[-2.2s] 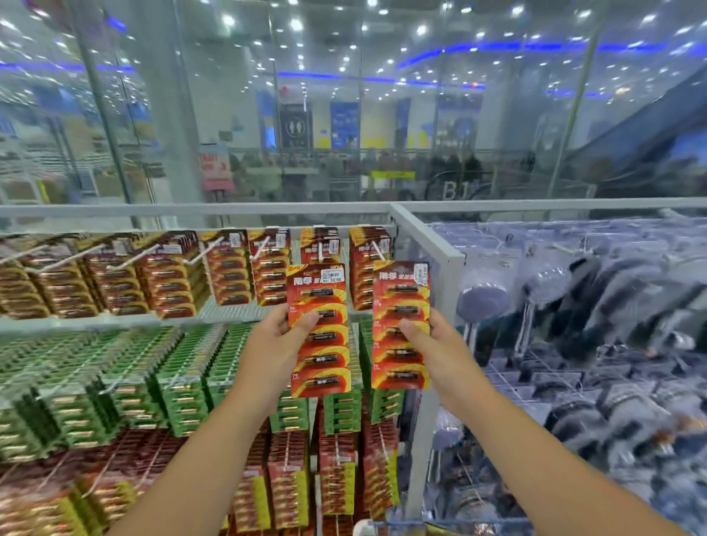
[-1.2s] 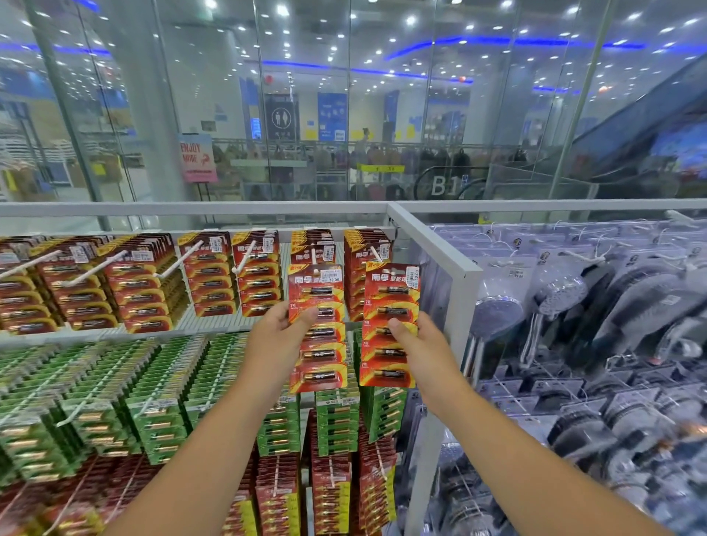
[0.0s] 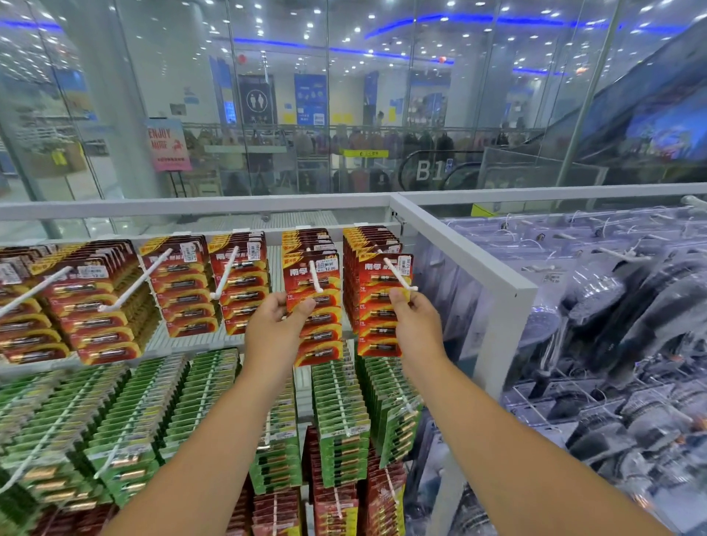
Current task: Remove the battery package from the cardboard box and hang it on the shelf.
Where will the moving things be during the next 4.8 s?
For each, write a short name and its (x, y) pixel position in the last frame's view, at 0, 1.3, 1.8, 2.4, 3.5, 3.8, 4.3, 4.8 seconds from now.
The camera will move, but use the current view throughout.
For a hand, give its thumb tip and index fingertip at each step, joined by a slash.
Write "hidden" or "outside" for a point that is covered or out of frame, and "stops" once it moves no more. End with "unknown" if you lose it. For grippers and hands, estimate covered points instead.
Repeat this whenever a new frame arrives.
red and yellow battery pack: (314, 308) (311, 281) stops
red and yellow battery pack: (382, 306) (373, 278) stops
red and yellow battery pack: hidden hidden outside outside outside outside outside (361, 438)
red and yellow battery pack: hidden hidden outside outside outside outside (505, 513) (449, 395)
left hand: (309, 298)/(301, 296) (352, 437)/(323, 419) outside outside outside outside (381, 476)/(362, 453) (341, 366)/(318, 342)
right hand: (396, 287)/(389, 289) (440, 456)/(439, 442) outside outside outside outside (482, 457)/(466, 438) (443, 345)/(434, 341)

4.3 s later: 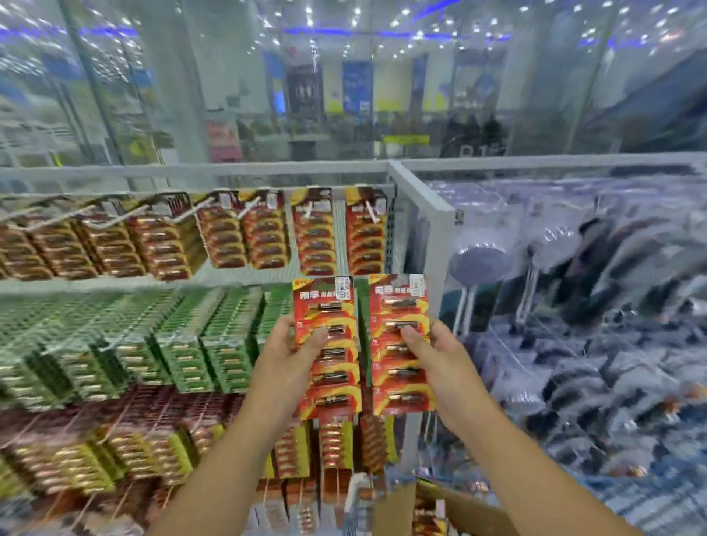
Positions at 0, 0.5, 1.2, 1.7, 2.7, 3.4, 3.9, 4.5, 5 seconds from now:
red and yellow battery pack: (327, 348) (305, 278) (303, 259) (306, 243) (310, 235) (313, 223) stops
red and yellow battery pack: (400, 344) (375, 275) (371, 268) (369, 249) (364, 239) (367, 223) stops
left hand: (327, 322)/(318, 312) (308, 256)/(299, 248) (305, 233)/(299, 236) (306, 239)/(303, 235) (310, 246)/(294, 245) (372, 376)/(356, 366) (522, 528)/(494, 507) outside outside
right hand: (403, 326)/(399, 319) (384, 252)/(381, 252) (381, 247)/(376, 248) (375, 237)/(374, 239) (360, 242)/(374, 244) (436, 419)/(452, 406) outside outside outside

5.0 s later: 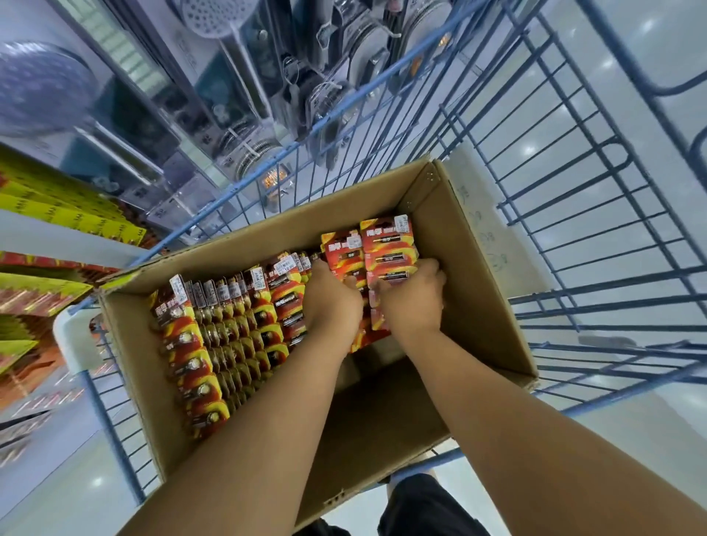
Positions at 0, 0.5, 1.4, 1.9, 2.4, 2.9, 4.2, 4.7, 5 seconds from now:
red and yellow battery pack: (348, 276) (310, 311) hidden hidden hidden hidden hidden hidden hidden
red and yellow battery pack: (391, 272) (409, 268) hidden hidden hidden hidden hidden hidden hidden
left hand: (347, 275)/(331, 265) (291, 273)/(272, 262) unknown
right hand: (381, 279)/(416, 264) (395, 269)/(408, 240) unknown

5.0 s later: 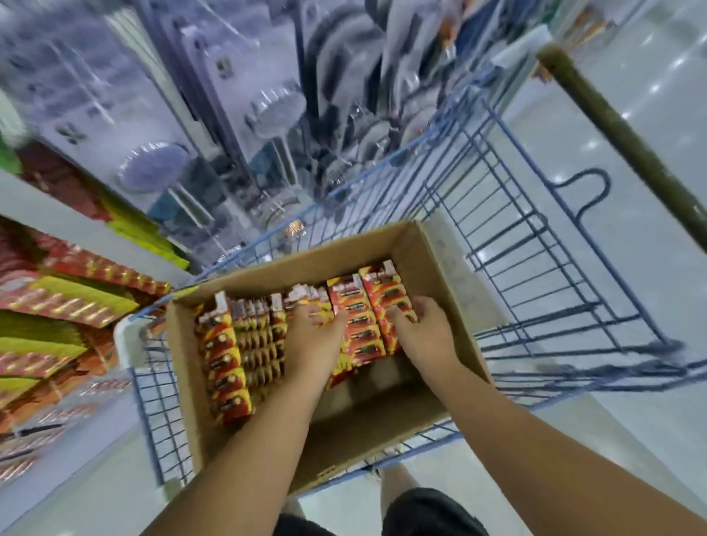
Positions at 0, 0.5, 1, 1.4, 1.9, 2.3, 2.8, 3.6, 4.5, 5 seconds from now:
red and yellow battery pack: (356, 319) (353, 304) (356, 306) (337, 318) (213, 313) hidden hidden hidden hidden hidden
red and yellow battery pack: (390, 305) (386, 297) (390, 304) (394, 304) (324, 261) hidden hidden hidden hidden hidden
left hand: (342, 303)/(317, 303) (361, 307)/(338, 305) (363, 307)/(335, 300) (336, 300)/(321, 291) (196, 289)/(193, 274) unknown
right hand: (390, 305)/(403, 301) (378, 317)/(410, 305) (383, 327)/(408, 324) (389, 334)/(413, 317) (273, 279)/(309, 254) unknown

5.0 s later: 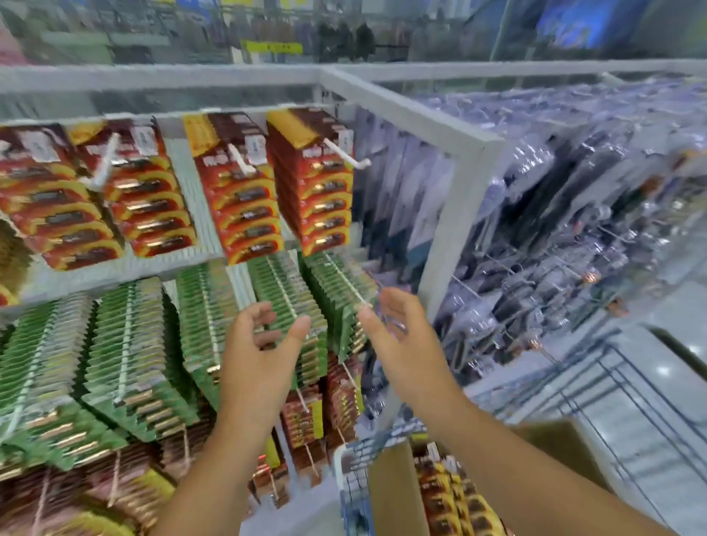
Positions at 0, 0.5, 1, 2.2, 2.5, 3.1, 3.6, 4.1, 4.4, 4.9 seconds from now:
red and yellow battery pack: hidden (508, 505) (508, 505) (510, 494) (514, 495) (467, 407) (338, 359) (267, 293) (273, 266) (261, 245)
red and yellow battery pack: hidden (531, 505) (531, 505) (535, 497) (549, 490) (517, 382) (422, 304) (386, 245) (374, 241) (352, 225)
left hand: (303, 311)/(273, 296) (480, 407)/(452, 391) (550, 488)/(513, 472) (514, 486)/(505, 485) (508, 474)/(503, 468) (454, 394)/(454, 387) (311, 350)/(315, 339) (236, 271)/(239, 255) (246, 239)/(237, 227) (237, 230)/(239, 222)
right hand: (365, 307)/(381, 285) (561, 445)/(575, 437) (578, 513)/(590, 529) (553, 504)/(553, 514) (562, 504)/(560, 498) (542, 422)/(534, 398) (450, 368)/(439, 328) (389, 295)/(392, 267) (376, 283)/(381, 259) (357, 241)/(357, 237)

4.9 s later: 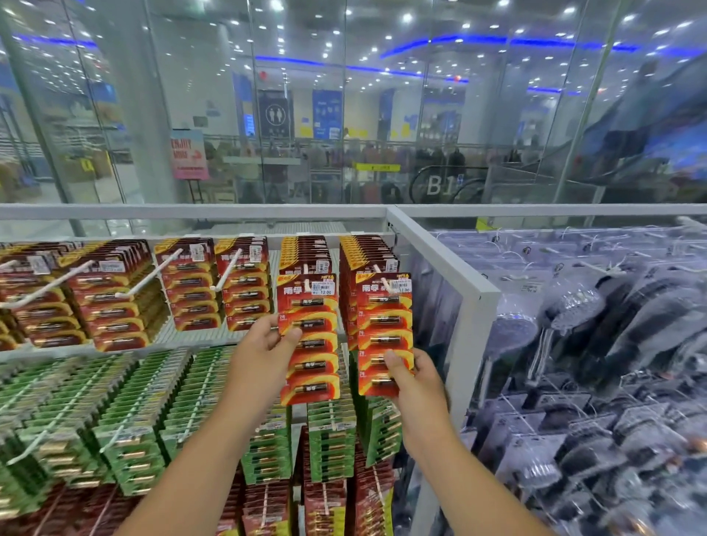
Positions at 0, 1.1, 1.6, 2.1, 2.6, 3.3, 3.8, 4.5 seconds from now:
red and yellow battery pack: (308, 339) (308, 294) stops
red and yellow battery pack: (384, 335) (377, 293) stops
red and yellow battery pack: hidden hidden outside outside outside outside outside (366, 470)
red and yellow battery pack: hidden hidden outside outside outside outside outside (470, 447)
left hand: (294, 325)/(297, 320) (361, 452)/(350, 431) outside outside outside outside outside (345, 422)/(338, 406)
right hand: (386, 349)/(388, 345) (427, 494)/(442, 466) outside outside outside outside outside (480, 459)/(458, 436)

